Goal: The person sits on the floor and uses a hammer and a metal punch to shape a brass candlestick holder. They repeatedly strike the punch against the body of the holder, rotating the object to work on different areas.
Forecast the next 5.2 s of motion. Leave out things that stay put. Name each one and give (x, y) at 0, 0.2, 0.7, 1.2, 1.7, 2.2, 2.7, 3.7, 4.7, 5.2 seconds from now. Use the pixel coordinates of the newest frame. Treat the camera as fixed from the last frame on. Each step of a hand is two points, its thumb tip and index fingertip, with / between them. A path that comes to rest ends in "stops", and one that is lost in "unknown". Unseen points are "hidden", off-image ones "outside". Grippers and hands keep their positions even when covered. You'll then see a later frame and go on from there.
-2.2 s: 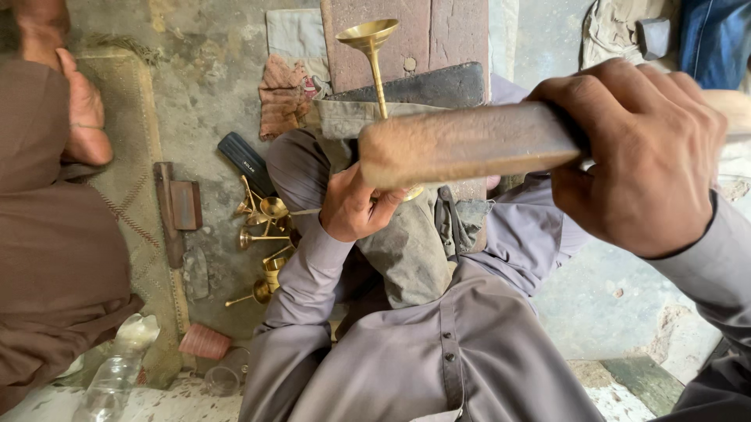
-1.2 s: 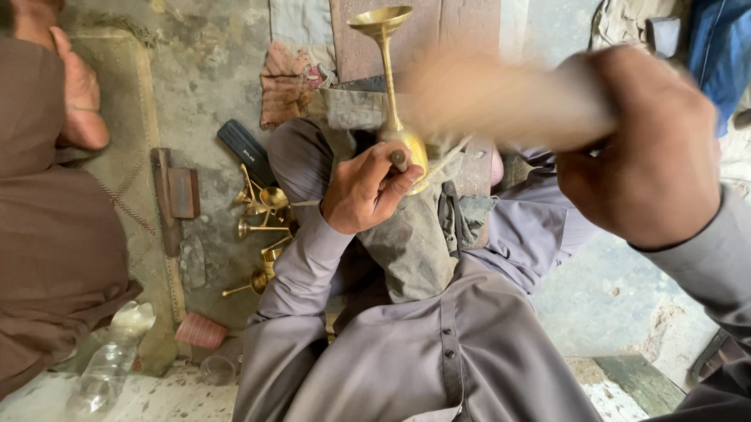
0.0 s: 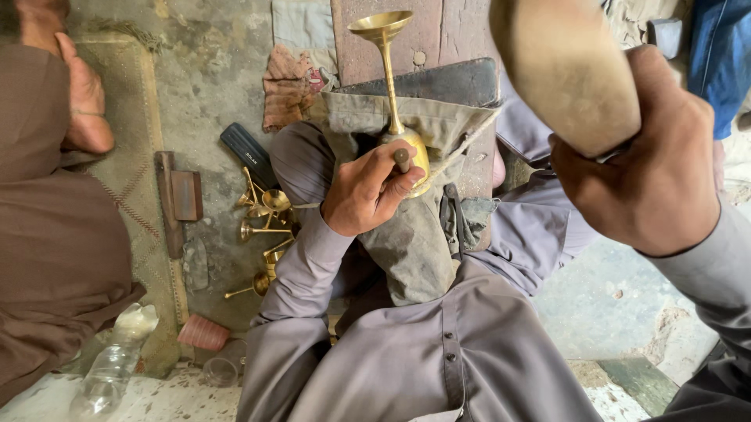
wooden mallet stick: (593, 94) (564, 118) (576, 168) (605, 149) (559, 120) (528, 126) (516, 127) (505, 124) (519, 130) (511, 130)
metal punch: (402, 159) (403, 161) (359, 166) (349, 164) (401, 164) hidden hidden hidden hidden hidden
left hand: (420, 174)/(408, 154) (421, 174)/(409, 154) (383, 167)/(376, 150) (381, 173)/(354, 154) (417, 178)/(401, 158) (415, 178)/(399, 163) (413, 177)/(398, 160) (415, 180)/(401, 164) stops
right hand: (579, 117)/(571, 74) (562, 125)/(572, 90) (555, 149)/(570, 132) (644, 154)/(645, 138) (574, 162)/(595, 95) (536, 123)/(535, 85) (526, 132)/(524, 94) (528, 120)/(519, 95) (531, 115)/(530, 95) (522, 134)/(525, 113)

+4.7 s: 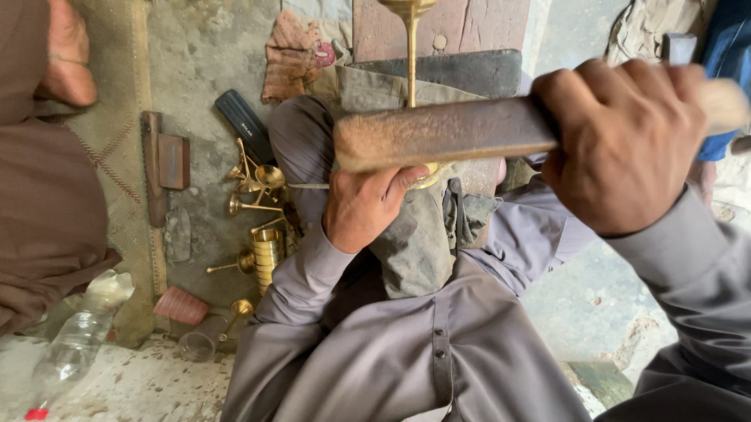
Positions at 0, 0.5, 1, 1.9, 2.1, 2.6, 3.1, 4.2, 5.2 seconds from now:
wooden mallet stick: (540, 123) (532, 122) (521, 123) (588, 163) (616, 167) (571, 201) (596, 161) (607, 144) (625, 116)
metal punch: hidden hidden hidden (396, 175) (347, 165) (412, 153) (478, 130) (476, 125) (477, 118)
engraved brass candlestick holder: (412, 102) (412, 103) (412, 105) (418, 105) (418, 105) (431, 110) (431, 96) (433, 82) (431, 82)
left hand: (423, 170)/(415, 149) (424, 172)/(415, 149) (421, 173)/(414, 153) (411, 178)/(400, 169) (375, 173)/(359, 161) (432, 170)/(425, 130) (476, 155)/(481, 118) (478, 143)/(482, 110) (475, 143)/(484, 105)
right hand: (553, 109)/(557, 87) (543, 128)/(549, 106) (547, 122)/(557, 101) (603, 181)/(613, 164) (579, 205)/(603, 200) (543, 227)/(566, 222) (568, 197)/(605, 161) (622, 155)/(635, 105) (619, 164)/(625, 109)

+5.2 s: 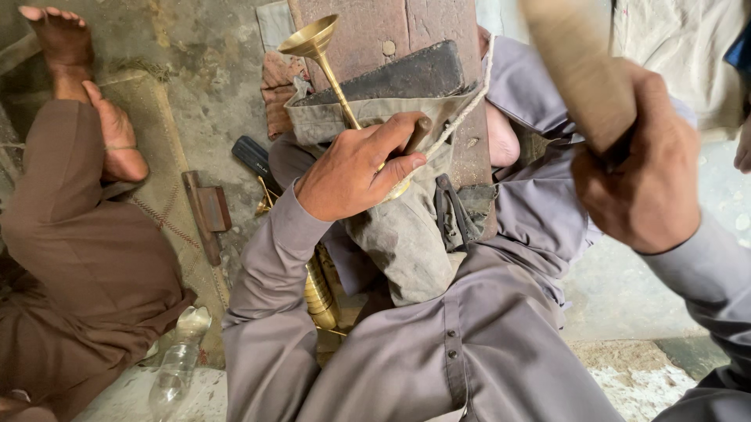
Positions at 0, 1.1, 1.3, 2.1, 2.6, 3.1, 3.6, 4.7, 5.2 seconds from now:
wooden mallet stick: (593, 88) (571, 76) (571, 85) (610, 53) (604, 54) (566, 80) (572, 112) (563, 53) (604, 31)
metal punch: (417, 136) (405, 141) (404, 145) (403, 142) (398, 141) (395, 142) (396, 152) (380, 151) (381, 147)
left hand: (422, 161)/(421, 121) (417, 162)/(406, 132) (416, 163)/(408, 127) (413, 163)/(404, 126) (410, 162)/(403, 126) (409, 162)/(398, 134) (407, 163)/(399, 131) (398, 168)/(384, 145) (398, 167)/(388, 134)
right hand: (605, 144)/(583, 83) (575, 90)/(578, 53) (573, 104)/(565, 54) (570, 98)/(569, 53) (567, 98)/(565, 63) (563, 102)/(563, 61) (604, 114)/(588, 82) (573, 84)/(560, 40) (567, 78)/(554, 44)

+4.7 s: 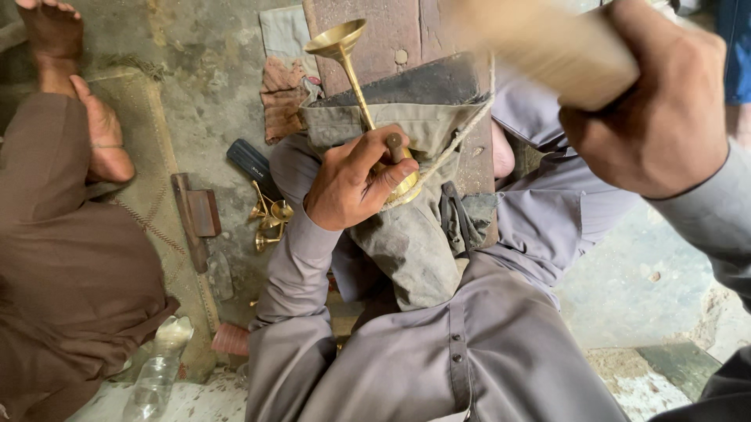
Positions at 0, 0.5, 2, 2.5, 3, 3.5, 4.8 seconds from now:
wooden mallet stick: (575, 59) (612, 41) (550, 71) (557, 100) (563, 183) (590, 196) (576, 133)
metal punch: (395, 148) (397, 144) (390, 144) (390, 144) (277, 196) (300, 197) (426, 155)
engraved brass candlestick holder: (367, 118) (368, 116) (370, 119) (370, 116) (376, 132) (376, 132) (370, 129)
left hand: (412, 165)/(400, 142) (412, 163)/(405, 131) (409, 165)/(401, 138) (398, 162)/(390, 142) (284, 192)/(268, 179) (327, 199)/(303, 182) (430, 179)/(422, 149)
right hand: (582, 88)/(574, 46) (576, 82)/(566, 50) (572, 82)/(563, 56) (592, 107)/(584, 85) (543, 163)/(545, 143) (562, 218)/(593, 198) (601, 142)/(594, 93)

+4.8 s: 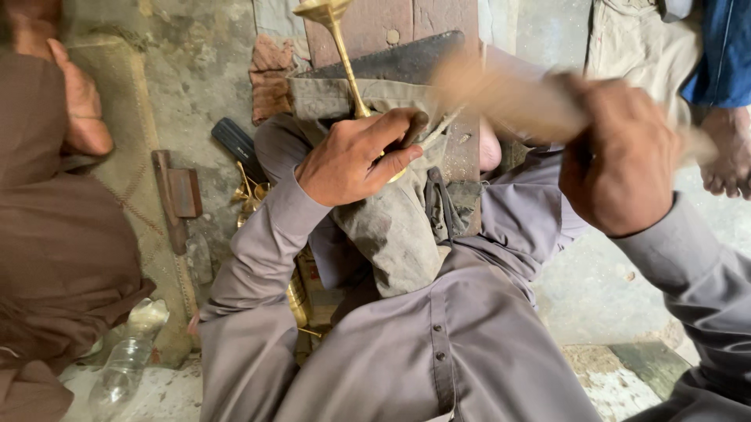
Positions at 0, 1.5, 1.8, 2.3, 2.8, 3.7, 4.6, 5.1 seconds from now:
wooden mallet stick: (563, 111) (578, 105) (584, 97) (571, 123) (520, 118) (576, 93) (573, 84) (614, 70)
metal punch: (414, 129) (416, 132) (417, 132) (364, 163) (383, 153) (421, 135) stops
left hand: (417, 154)/(410, 123) (422, 158)/(419, 123) (422, 156)/(421, 118) (389, 165)/(375, 150) (390, 169)/(378, 138) (421, 164)/(419, 132) (422, 167)/(426, 127) (419, 165)/(422, 125)
right hand: (587, 123)/(583, 69) (596, 121)/(579, 79) (606, 136)/(590, 88) (589, 129)/(579, 93) (511, 104)/(529, 81) (548, 128)/(559, 109) (545, 134)/(556, 100) (544, 136)/(560, 104)

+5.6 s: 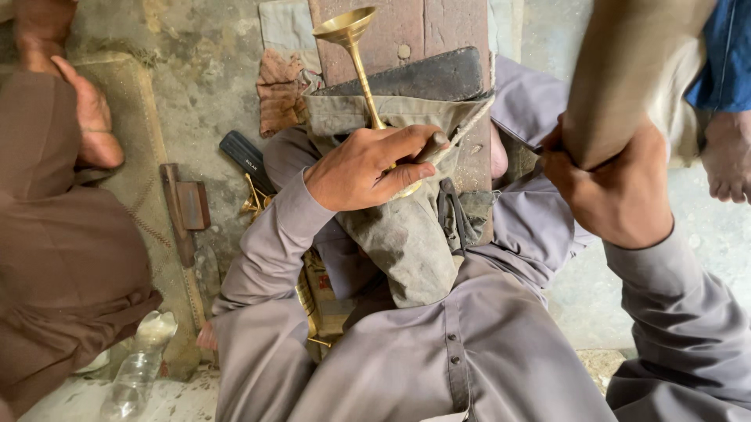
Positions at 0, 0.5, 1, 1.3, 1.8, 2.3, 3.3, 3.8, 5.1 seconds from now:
wooden mallet stick: (616, 88) (573, 157) (568, 146) (550, 162) (541, 166) (522, 166) (621, 162) (601, 182) (520, 161)
metal punch: (432, 147) (378, 146) (373, 176) hidden hidden hidden (303, 192) (339, 192) hidden
left hand: (432, 173)/(439, 132) (409, 157)/(401, 144) (400, 177)/(385, 168) (398, 182)/(380, 157) (392, 181)/(380, 154) (394, 175)/(388, 148) (326, 191)/(301, 173) (366, 196)/(340, 178) (384, 204)/(365, 193)
right hand: (565, 150)/(581, 117) (584, 176)/(595, 130) (602, 167)/(594, 101) (538, 149)/(520, 102) (549, 162)/(534, 108) (543, 153)/(528, 101) (590, 204)/(617, 165) (559, 223)/(589, 186) (551, 151)/(549, 139)

